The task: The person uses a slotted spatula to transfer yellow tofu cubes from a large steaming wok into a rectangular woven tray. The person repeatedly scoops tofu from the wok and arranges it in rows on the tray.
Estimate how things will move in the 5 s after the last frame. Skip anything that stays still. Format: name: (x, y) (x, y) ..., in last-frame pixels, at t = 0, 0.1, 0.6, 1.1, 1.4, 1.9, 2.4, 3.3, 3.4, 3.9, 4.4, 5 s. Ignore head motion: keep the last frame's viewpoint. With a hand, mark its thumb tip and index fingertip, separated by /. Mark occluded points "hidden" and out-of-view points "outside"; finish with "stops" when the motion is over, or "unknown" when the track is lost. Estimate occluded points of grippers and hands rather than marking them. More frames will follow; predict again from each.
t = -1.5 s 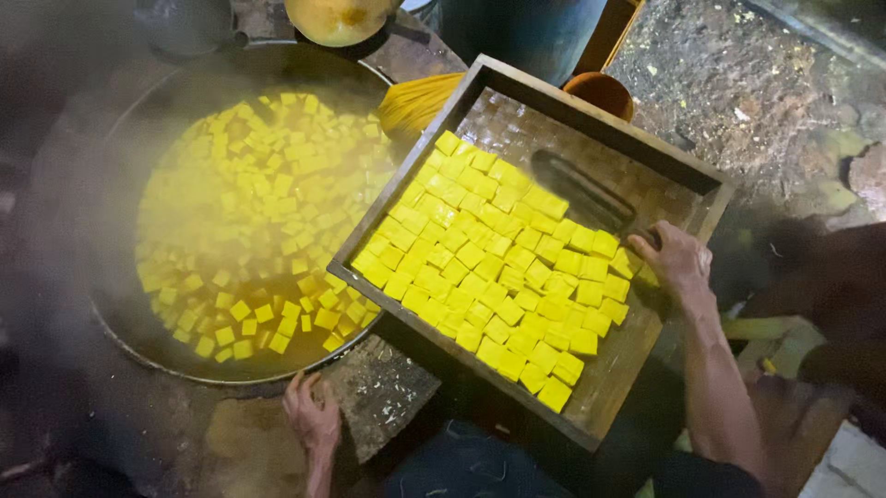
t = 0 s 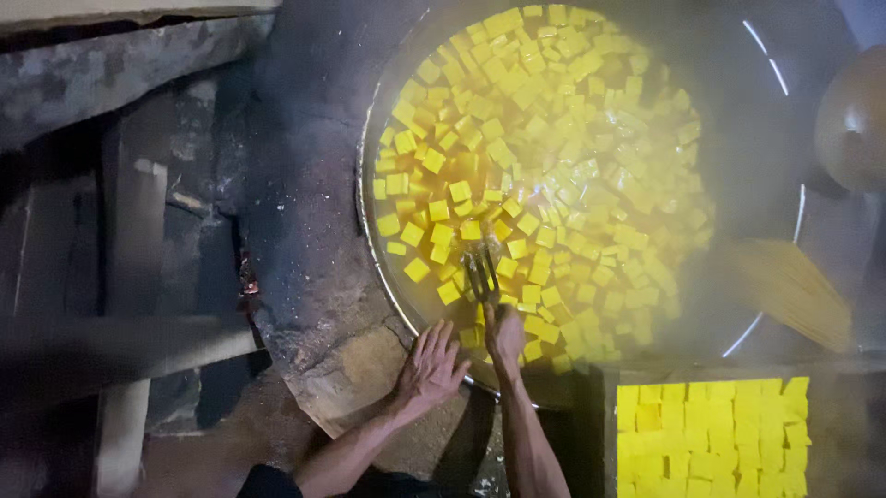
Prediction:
black slotted spatula: (483, 277) (478, 261) (492, 284) (477, 312) (450, 268) (558, 323) outside outside outside outside outside outside
row of yellow tofu cubes: hidden hidden (489, 249) (469, 295) (444, 227) (549, 253) outside outside outside outside outside outside
left hand: (467, 364)/(452, 340) (467, 365)/(454, 341) (468, 365)/(455, 340) (466, 364)/(453, 341) (462, 364)/(447, 344) (429, 350)/(422, 340) (443, 361)/(438, 344) outside outside outside outside (569, 427)/(574, 409)
right hand: (485, 303)/(498, 308) (481, 284)/(494, 288) (507, 338)/(510, 336) (491, 343)/(501, 351) (461, 299)/(463, 301) (565, 397)/(570, 388) outside outside outside outside outside outside

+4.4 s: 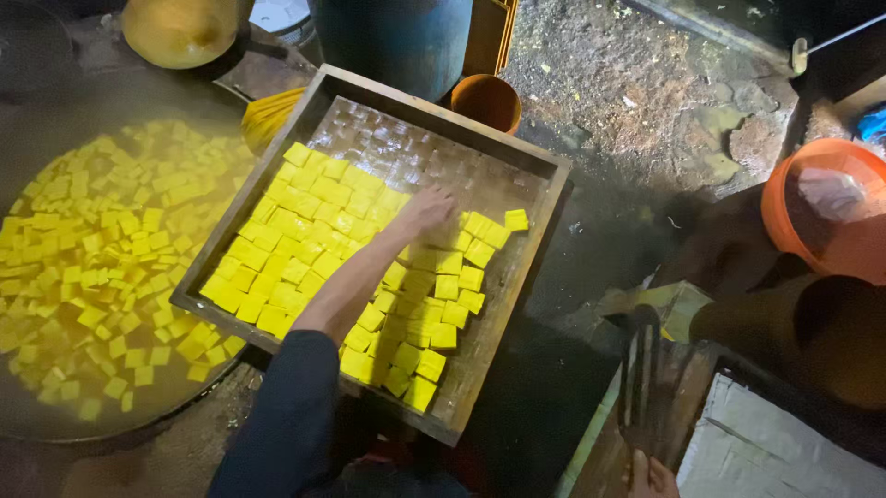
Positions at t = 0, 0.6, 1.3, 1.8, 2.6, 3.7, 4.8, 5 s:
black slotted spatula: (640, 387) (579, 283) (214, 328) (233, 347) (162, 322) (226, 315) (429, 194) (464, 159)
row of yellow tofu cubes: (473, 230) (579, 224) stops
small group of yellow tofu cubes: hidden hidden hidden hidden (121, 310) hidden (395, 153) (424, 124)
left hand: (464, 211)/(460, 203) (232, 318)/(220, 307) (182, 377)/(168, 375) (183, 385)/(172, 385) (180, 386)/(170, 388) (196, 390)/(182, 387) (191, 405)/(175, 395) (190, 333)/(177, 328)
right hand: (640, 445)/(654, 456) (587, 344)/(596, 352) (245, 331)/(268, 319) (240, 349)/(264, 343) (194, 337)/(209, 326) (232, 315)/(259, 320) (457, 224)/(480, 217) (486, 187)/(505, 176)

